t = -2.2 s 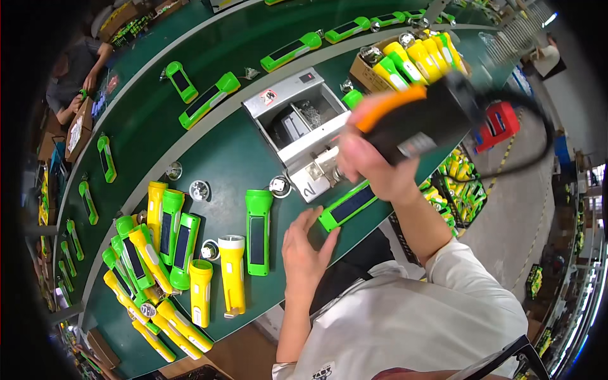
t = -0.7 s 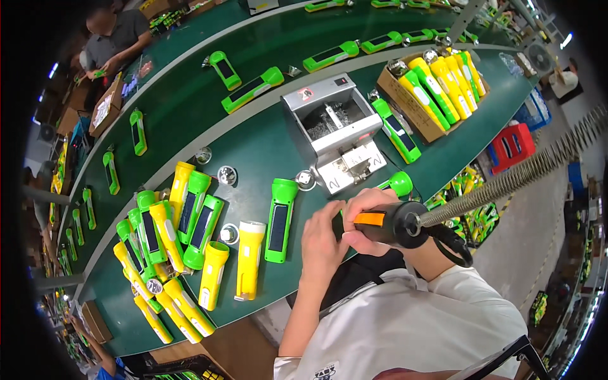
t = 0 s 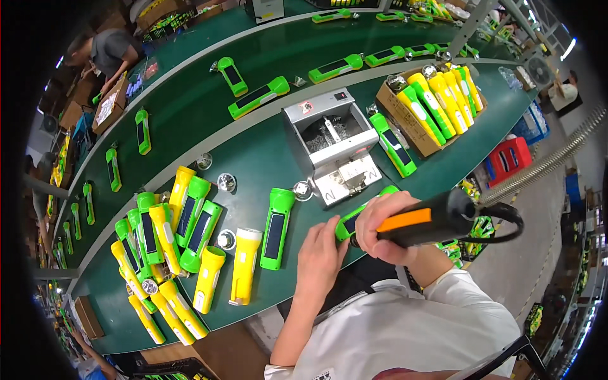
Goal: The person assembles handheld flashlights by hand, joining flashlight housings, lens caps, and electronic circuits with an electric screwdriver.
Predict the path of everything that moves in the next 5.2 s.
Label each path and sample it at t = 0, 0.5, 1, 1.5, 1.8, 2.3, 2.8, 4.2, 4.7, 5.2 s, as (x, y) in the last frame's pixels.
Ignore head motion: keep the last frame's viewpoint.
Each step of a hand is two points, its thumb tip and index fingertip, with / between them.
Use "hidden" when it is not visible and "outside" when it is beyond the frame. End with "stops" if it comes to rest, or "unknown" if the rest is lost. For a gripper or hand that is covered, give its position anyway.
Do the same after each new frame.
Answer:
black and orange electric screwdriver: (418, 221) (453, 170) (412, 113) (426, 137) (420, 151) (394, 187) (444, 179) (435, 163) (424, 191) (400, 213)
green solar flashlight: (361, 215) (348, 217) (349, 217) (349, 216) (349, 217) (344, 219) (348, 215) (345, 216) (345, 214) (349, 218)
left hand: (346, 244)/(336, 219) (336, 248)/(331, 230) (345, 236)/(339, 211) (349, 228)/(342, 209) stops
right hand: (374, 248)/(376, 218) (438, 181)/(434, 152) (361, 135)/(367, 113) (378, 150)/(381, 132) (370, 164)/(376, 146) (342, 205)/(350, 185) (410, 193)/(408, 164) (383, 177)/(390, 158) (370, 202)/(383, 181) (359, 226)/(363, 218)

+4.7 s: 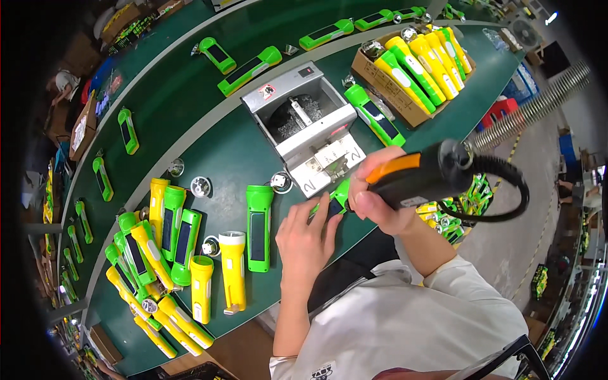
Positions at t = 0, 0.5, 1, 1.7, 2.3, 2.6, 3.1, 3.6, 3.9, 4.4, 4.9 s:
black and orange electric screwdriver: (416, 177) (390, 203) (510, 192) (483, 133) (454, 141) (431, 145) (403, 109) (380, 170) (372, 180) (353, 212) (451, 165)
green solar flashlight: (331, 204) (335, 208) (253, 242) (180, 116) stops
green solar flashlight: (217, 55) (217, 55) (217, 55) (217, 52) (265, 264) (317, 260) (346, 213) (331, 221) (328, 221) (339, 214) (350, 207)
left hand: (337, 217)/(327, 199) (340, 221)/(328, 199) (259, 251)/(236, 224) (237, 55)/(201, 49) (259, 302)/(237, 262) (300, 290)/(295, 262) (331, 238)/(297, 210) (337, 231)/(290, 201) (337, 230)/(286, 200) (332, 230)/(286, 203) (334, 233)/(308, 209)
right hand: (353, 195)/(366, 169) (344, 223)/(348, 213) (497, 219)/(486, 177) (480, 151)/(463, 121) (422, 156)/(414, 121) (360, 156)/(371, 130) (341, 143)/(344, 122) (318, 193)/(324, 170) (313, 207)/(316, 182) (305, 235)/(306, 218) (423, 168)/(426, 131)

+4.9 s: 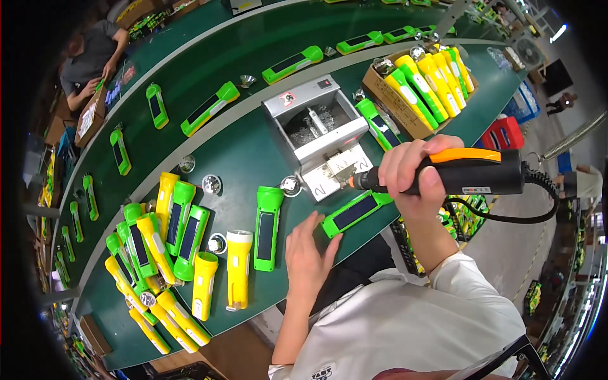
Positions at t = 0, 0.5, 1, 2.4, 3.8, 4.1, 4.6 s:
black and orange electric screwdriver: (451, 173) (408, 113) (420, 160) (434, 222) (409, 137) (401, 155) (400, 162)
green solar flashlight: (355, 212) (355, 212) (343, 208) (348, 206) (342, 211) stops
left hand: (338, 237)/(315, 213) (335, 237)/(316, 215) (338, 226)/(328, 214) (327, 235)/(320, 222) (338, 226)/(330, 209) stops
right hand: (427, 175)/(431, 144) (348, 132)/(354, 109) (359, 182)/(366, 159) (378, 244)/(382, 207) (357, 152)/(362, 132) (352, 171)/(359, 151) (343, 182)/(353, 160)

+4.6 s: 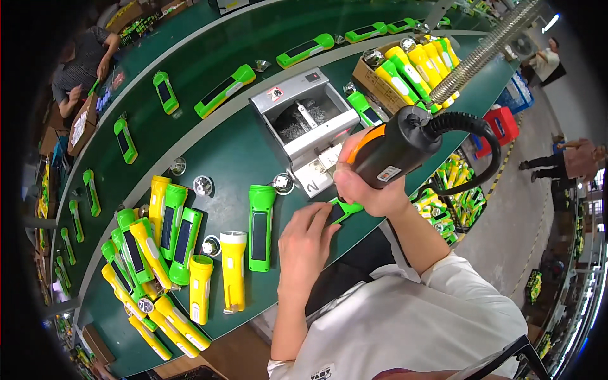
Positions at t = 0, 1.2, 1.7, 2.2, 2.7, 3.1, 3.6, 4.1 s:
black and orange electric screwdriver: (394, 152) (395, 171) (448, 149) (372, 79) (408, 137) (404, 171) (382, 193) (493, 186)
green solar flashlight: (337, 211) (335, 212) (335, 207) (334, 203) (334, 203) (332, 203) (332, 209) (277, 250)
left hand: (337, 225)/(328, 207) (336, 226)/(328, 208) (331, 226)/(323, 208) (331, 220)/(323, 203) (331, 219)/(325, 201) (332, 219)/(323, 200) (333, 221)/(327, 202) (274, 269)/(256, 250)
right hand: (336, 175)/(345, 152) (338, 195)/(350, 170) (390, 147)/(406, 118) (320, 111)/(330, 95) (357, 157)/(365, 135) (347, 185)/(360, 163) (334, 214)/(345, 189) (487, 220)/(466, 163)

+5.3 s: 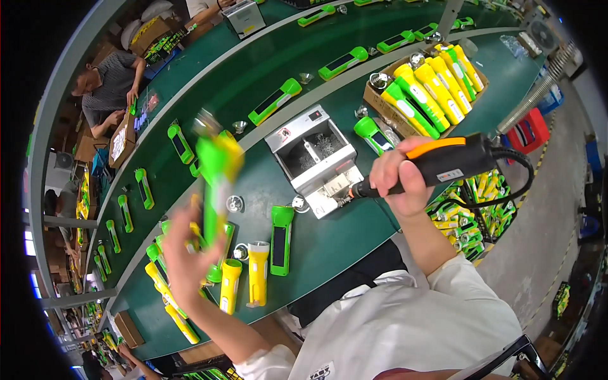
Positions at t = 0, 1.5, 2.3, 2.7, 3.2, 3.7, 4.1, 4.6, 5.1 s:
black and orange electric screwdriver: (437, 163) (360, 193) (353, 218) (387, 231) (406, 198) (394, 193) (346, 144) (382, 217) (379, 237)
green solar flashlight: (216, 188) (346, 233) (337, 239) (346, 233) (356, 226) (356, 226) (356, 222) (346, 227) (361, 217)
left hand: (220, 232)/(200, 196) (350, 241)/(320, 224) (344, 244)/(318, 224) (350, 244)/(325, 227) (341, 248)/(322, 231) (340, 249)/(323, 233) (340, 244)/(327, 229) (341, 243)/(332, 229) (341, 244)/(333, 229)
right hand: (405, 166)/(406, 142) (319, 211)/(319, 192) (315, 242)/(313, 221) (339, 256)/(337, 222) (381, 210)/(376, 172) (355, 207)/(358, 169) (307, 175)/(313, 161) (332, 236)/(341, 210) (329, 251)/(335, 226)

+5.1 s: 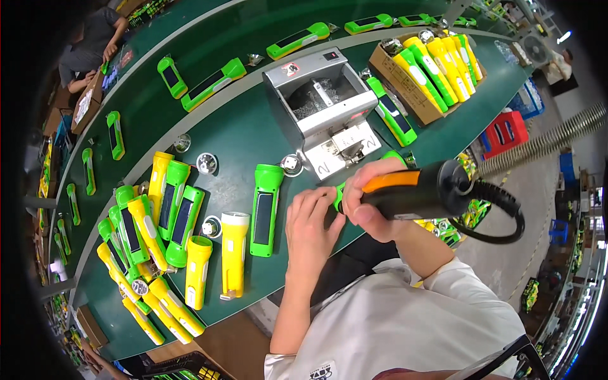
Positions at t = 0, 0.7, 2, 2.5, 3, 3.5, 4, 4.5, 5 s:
black and orange electric screwdriver: (413, 193) (388, 206) (432, 104) (412, 139) (407, 164) (470, 138) (400, 60) (446, 134) (414, 169)
green solar flashlight: (366, 182) (366, 181) (350, 190) (347, 192) (350, 196) (346, 192) (345, 189) (344, 185) (342, 189)
left hand: (338, 215)/(332, 194) (338, 215)/(331, 195) (348, 207)/(339, 187) (349, 206)/(340, 190) (349, 210)/(341, 195) (346, 210)/(338, 193) (342, 208)/(334, 188) stops
right hand: (346, 213)/(357, 178) (335, 232)/(338, 198) (374, 119)/(376, 99) (352, 153)/(363, 122) (347, 181)/(361, 155) (447, 142)/(432, 108) (346, 76)/(351, 69) (394, 139)/(397, 120) (353, 196)/(365, 157)

